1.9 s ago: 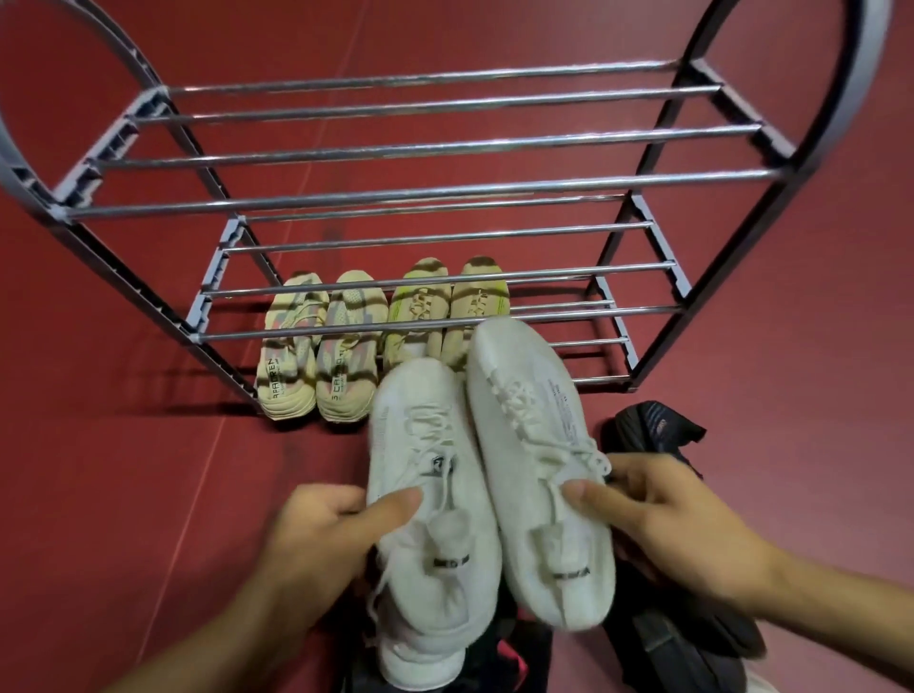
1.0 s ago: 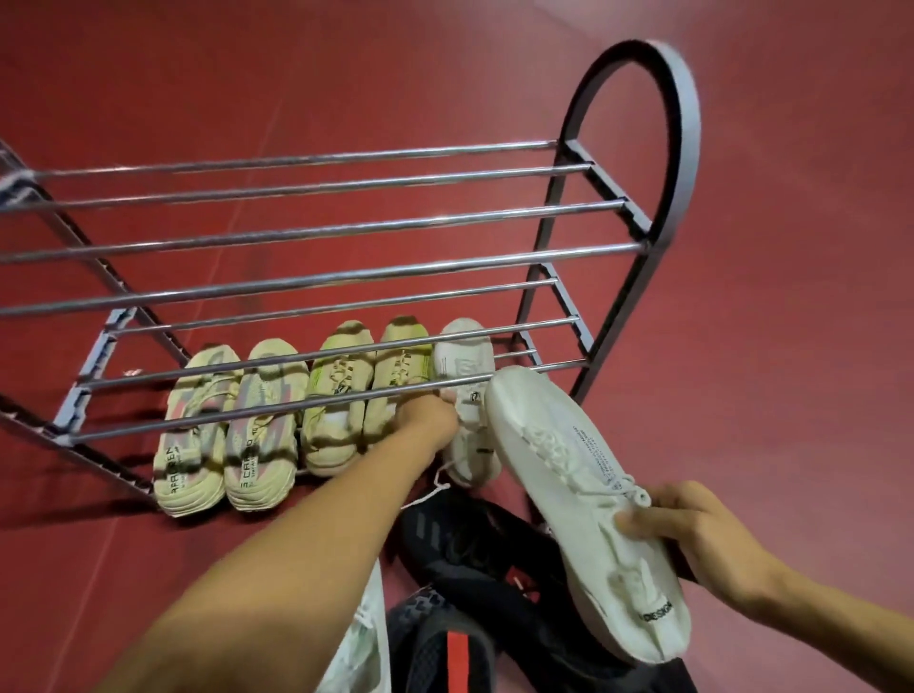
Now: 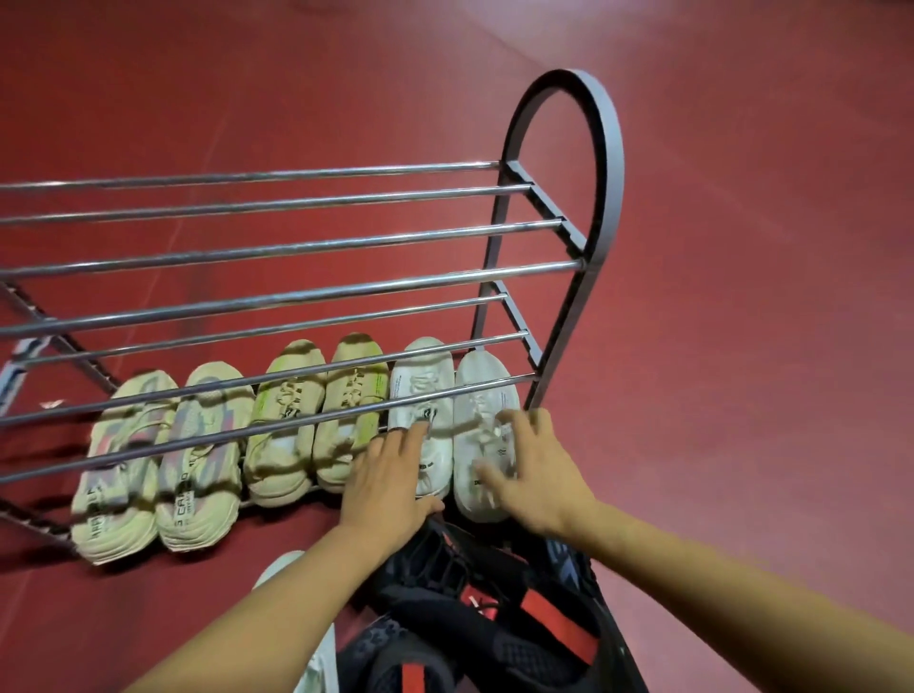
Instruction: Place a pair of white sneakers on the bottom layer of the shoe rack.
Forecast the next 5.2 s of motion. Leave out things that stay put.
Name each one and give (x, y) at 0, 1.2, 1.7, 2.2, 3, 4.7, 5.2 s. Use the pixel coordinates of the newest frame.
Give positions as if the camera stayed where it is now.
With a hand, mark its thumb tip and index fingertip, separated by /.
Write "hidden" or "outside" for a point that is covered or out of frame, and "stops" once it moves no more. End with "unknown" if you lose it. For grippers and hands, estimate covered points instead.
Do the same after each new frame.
white sneaker with black label: (421, 412) (424, 391) (423, 396) (408, 398) stops
white sneaker with black label: (486, 429) (488, 395) (487, 397) (468, 403) stops
white sneaker with green stripe: (303, 636) (303, 636) (303, 636) outside outside hidden outside
white sneaker with green stripe: hidden hidden hidden hidden hidden (309, 644) (310, 676)
black sneaker with red heel tab: (493, 607) (493, 607) (493, 607) (493, 607) outside outside outside
left hand: (448, 497)/(426, 421) (424, 471)/(433, 441) (431, 464)/(431, 397) (314, 580)/(290, 544) outside unknown
right hand: (479, 464)/(495, 425) (501, 464)/(492, 441) (489, 482)/(480, 439) (482, 488)/(467, 457) outside (379, 654)/(386, 611) (301, 669)/(306, 651)

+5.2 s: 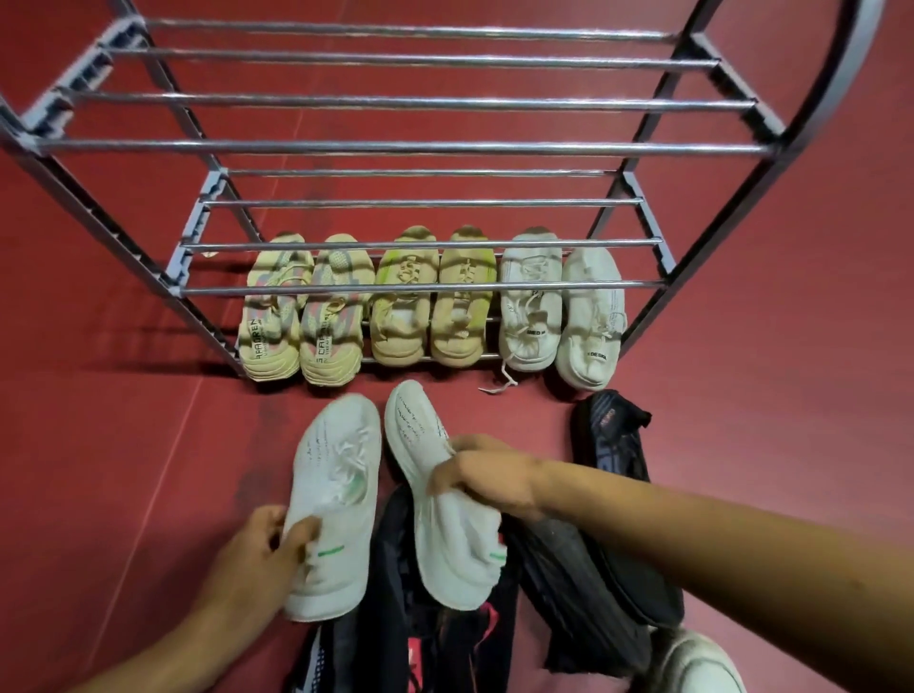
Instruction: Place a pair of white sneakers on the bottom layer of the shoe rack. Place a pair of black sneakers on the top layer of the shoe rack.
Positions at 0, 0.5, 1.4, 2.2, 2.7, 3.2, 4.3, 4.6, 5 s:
white sneaker with green stripe: (333, 507) (346, 514) (314, 441) (244, 231) (229, 223) (220, 225) stops
white sneaker with green stripe: (443, 497) (453, 492) (478, 463) (381, 225) (316, 220) (305, 224) stops
black sneaker with red heel tab: (400, 622) (400, 622) (400, 622) (400, 622) (400, 622) (400, 622) (404, 563) (412, 564) (425, 574)
black sneaker with blue lettering and orange marks: (578, 593) (578, 593) (578, 593) (578, 593) (578, 593) (578, 593) (519, 505) (544, 505) (545, 502)
black sneaker with blue lettering and orange marks: (626, 493) (626, 493) (626, 493) (626, 493) (626, 493) (626, 493) (626, 493) (626, 493) (615, 511)
left hand: (320, 520)/(306, 535) (340, 530)/(319, 517) (266, 512)/(266, 461) (209, 233)/(206, 236) (275, 286)/(248, 265) (262, 338)/(223, 276) (370, 463)/(366, 457) (417, 507)/(384, 494) (427, 511)/(388, 439)
right hand: (428, 494)/(430, 483) (403, 504)/(460, 488) (485, 451)/(497, 404) (348, 256)/(388, 206) (297, 328)/(318, 269) (349, 328)/(326, 251) (526, 490)/(521, 487) (548, 472)/(571, 485) (629, 503)/(628, 481)

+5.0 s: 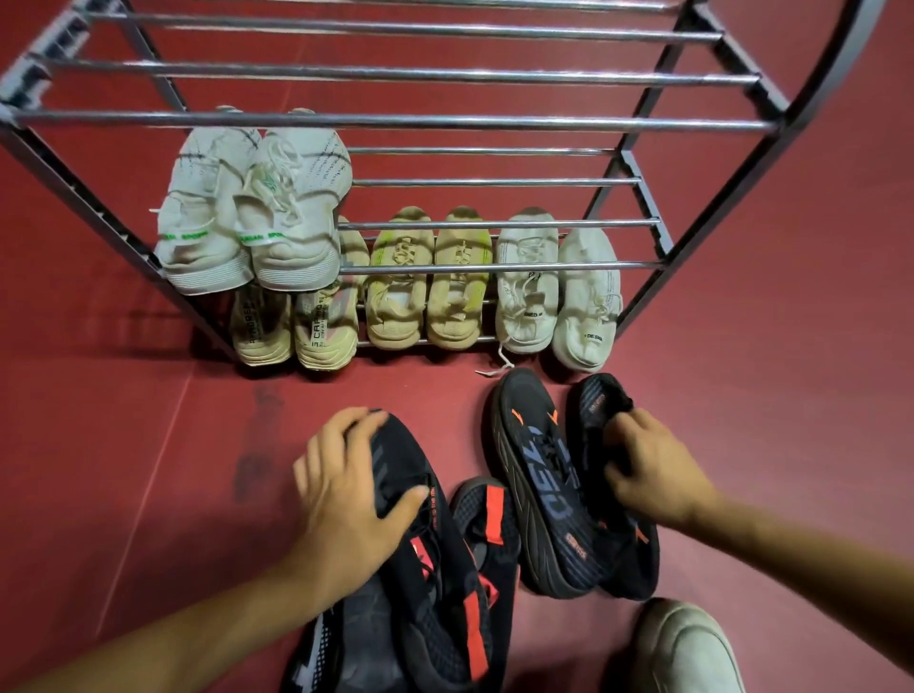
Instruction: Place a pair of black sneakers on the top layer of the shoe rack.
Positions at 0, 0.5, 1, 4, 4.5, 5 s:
black and grey patterned sneaker: (368, 636) (368, 636) (368, 636) (449, 579) hidden hidden
black and grey patterned sneaker: (311, 654) (311, 654) (288, 611) (520, 524) hidden hidden
black sneaker with red heel tab: (424, 550) (277, 513) stops
black sneaker with blue lettering and orange marks: (614, 483) (615, 482) (603, 483) (633, 476) stops
left hand: (425, 490)/(385, 419) (287, 544)/(282, 513) (287, 617)/(260, 608) (508, 528)/(479, 525) unknown
right hand: (622, 479)/(622, 457) (588, 495)/(576, 464) (587, 504)/(570, 462) (554, 508)/(551, 536) unknown

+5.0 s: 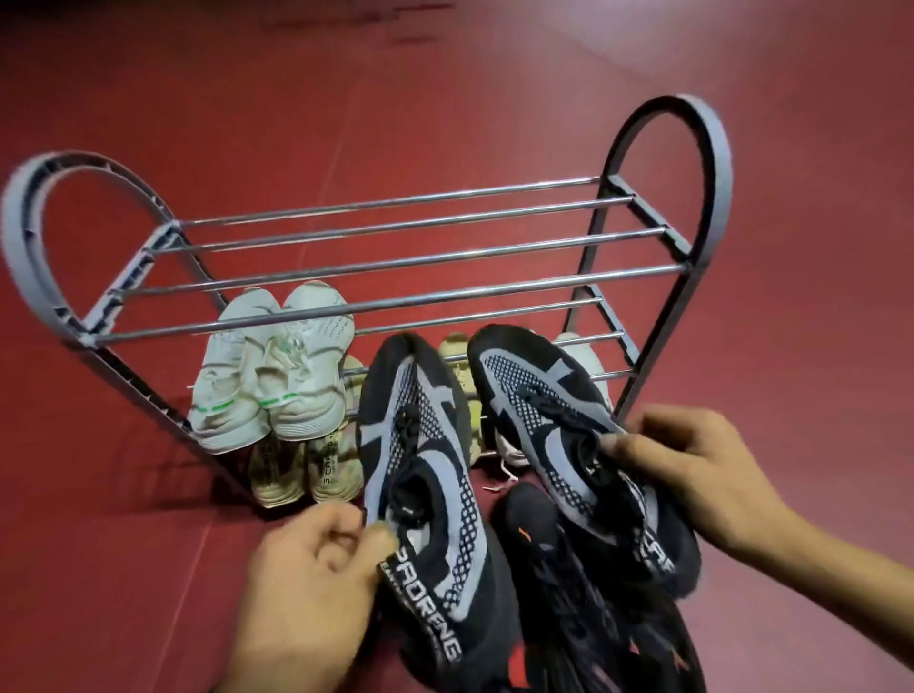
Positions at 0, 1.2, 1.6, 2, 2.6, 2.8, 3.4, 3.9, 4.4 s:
black and grey patterned sneaker: hidden (504, 315) (518, 313) (503, 343) stops
black sneaker with red heel tab: (284, 668) (284, 668) (284, 668) (284, 668) (284, 668) (285, 655) (307, 666) (493, 630) (507, 621)
black sneaker with blue lettering and orange marks: (564, 593) (564, 593) (564, 593) (564, 593) (541, 599) (542, 614) (529, 654) outside outside

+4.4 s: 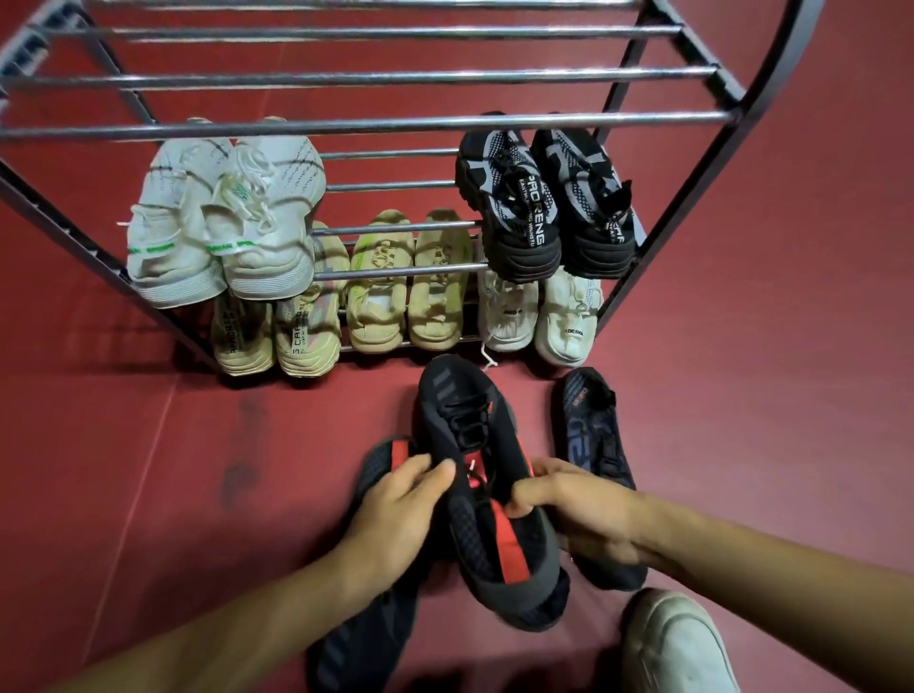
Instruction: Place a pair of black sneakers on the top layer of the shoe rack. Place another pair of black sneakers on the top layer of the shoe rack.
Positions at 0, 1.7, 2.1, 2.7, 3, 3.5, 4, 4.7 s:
black sneaker with red heel tab: (483, 486) (402, 501) (380, 402) (335, 207) (306, 80) (246, 32) (223, 39) (207, 37)
black sneaker with red heel tab: (368, 586) (298, 537) (257, 432) (165, 196) (95, 16) outside (63, 17) (77, 43)
black sneaker with blue lettering and orange marks: (543, 600) (543, 600) (543, 600) hidden hidden hidden hidden (501, 505)
left hand: (454, 461)/(445, 461) (272, 567)/(264, 553) unknown
right hand: (508, 525)/(486, 509) (410, 540)/(415, 506) unknown

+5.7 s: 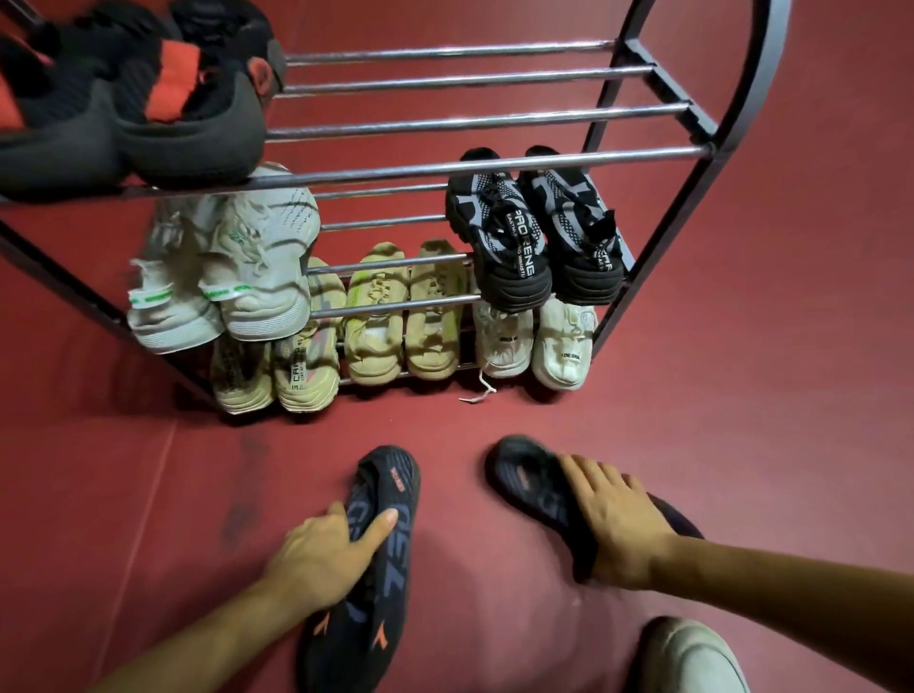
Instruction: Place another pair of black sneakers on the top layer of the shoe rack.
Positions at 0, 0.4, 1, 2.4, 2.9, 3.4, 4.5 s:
black sneaker with blue lettering and orange marks: (586, 507) (525, 564) (527, 564) (442, 499) (614, 77) (596, 38) (627, 63)
black sneaker with blue lettering and orange marks: (361, 572) (366, 582) (356, 509) (376, 521) (379, 168) (430, 70) (512, 35)
left hand: (391, 508)/(345, 525) (401, 596)/(361, 555) (306, 547)/(384, 477) (369, 558)/(378, 538) (326, 68)/(328, 128) (412, 15)/(373, 53) (573, 148)/(492, 21)
right hand: (579, 578)/(562, 452) (558, 553)/(524, 507) (545, 577)/(559, 553) (478, 532)/(501, 520) (680, 21)/(749, 48) (572, 129)/(592, 27) (643, 200)/(658, 95)

